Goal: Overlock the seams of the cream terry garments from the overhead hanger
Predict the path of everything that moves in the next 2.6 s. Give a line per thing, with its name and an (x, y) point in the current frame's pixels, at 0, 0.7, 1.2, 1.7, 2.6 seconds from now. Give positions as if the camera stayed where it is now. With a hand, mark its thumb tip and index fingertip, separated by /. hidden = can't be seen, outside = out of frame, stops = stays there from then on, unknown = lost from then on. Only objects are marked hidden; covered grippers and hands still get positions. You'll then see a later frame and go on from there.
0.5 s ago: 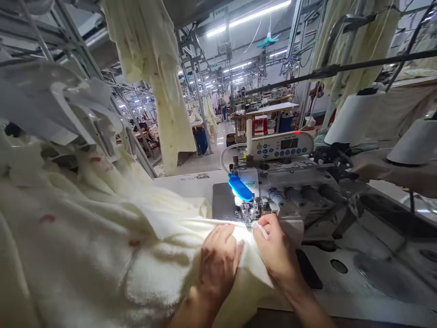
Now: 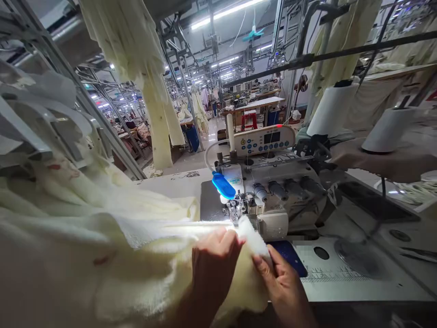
cream terry garment on clip hanger: (123, 264) (133, 258) (140, 250) (145, 267) (142, 268)
left hand: (235, 234)/(231, 249) (223, 230)/(223, 238) (240, 248)/(235, 232) (241, 291)/(251, 279) (242, 302)/(249, 291)
right hand: (250, 254)/(248, 256) (244, 250)/(236, 243) (244, 251)/(247, 231) (244, 286)/(244, 295) (267, 285)/(257, 275)

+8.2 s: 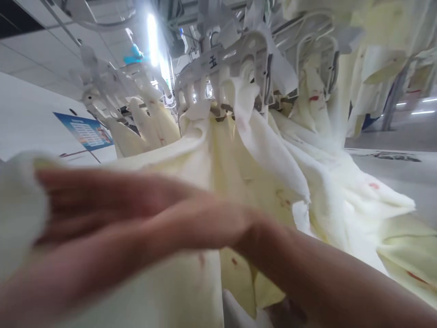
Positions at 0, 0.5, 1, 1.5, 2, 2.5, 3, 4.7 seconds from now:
cream terry garment on clip hanger: (205, 237) (174, 214) (278, 230) (286, 206) (307, 192) (337, 199) (376, 204) outside
right hand: (189, 193)/(179, 194) (202, 222)/(185, 238) outside outside unknown

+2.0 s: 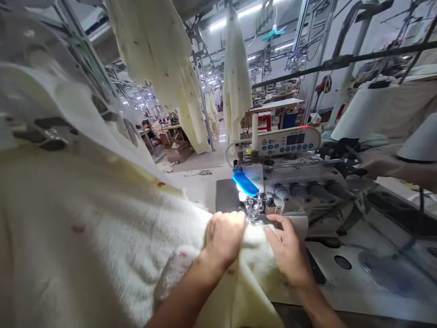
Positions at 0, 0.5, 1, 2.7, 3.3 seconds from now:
cream terry garment on clip hanger: (130, 246) (137, 252) (153, 247) (182, 240) (162, 254)
left hand: (243, 222)/(240, 229) (259, 240)/(259, 229) (251, 235)/(245, 247) (264, 290)/(277, 280) (264, 297)/(271, 288)
right hand: (268, 225)/(268, 220) (234, 319)/(250, 314) (276, 250)/(269, 261) unknown

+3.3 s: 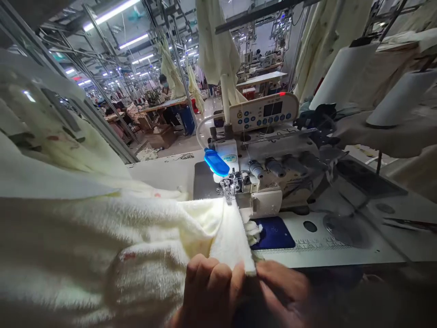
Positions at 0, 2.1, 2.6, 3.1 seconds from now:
cream terry garment on clip hanger: (123, 251) hidden (111, 193) (111, 193)
left hand: (236, 273)/(242, 264) (197, 188)/(200, 166) unknown

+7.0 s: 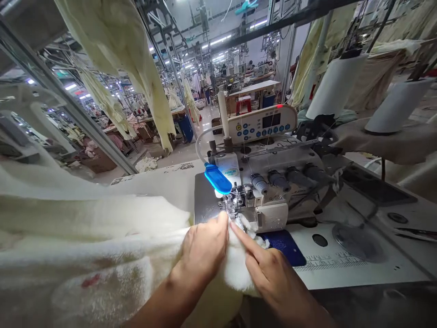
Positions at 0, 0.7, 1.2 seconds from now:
cream terry garment on clip hanger: (123, 269) (140, 270) (134, 284)
left hand: (219, 226)/(220, 231) (242, 258)/(238, 235) (243, 291)/(255, 281)
right hand: (250, 256)/(230, 227) (250, 262)/(249, 227) (246, 279)/(241, 282)

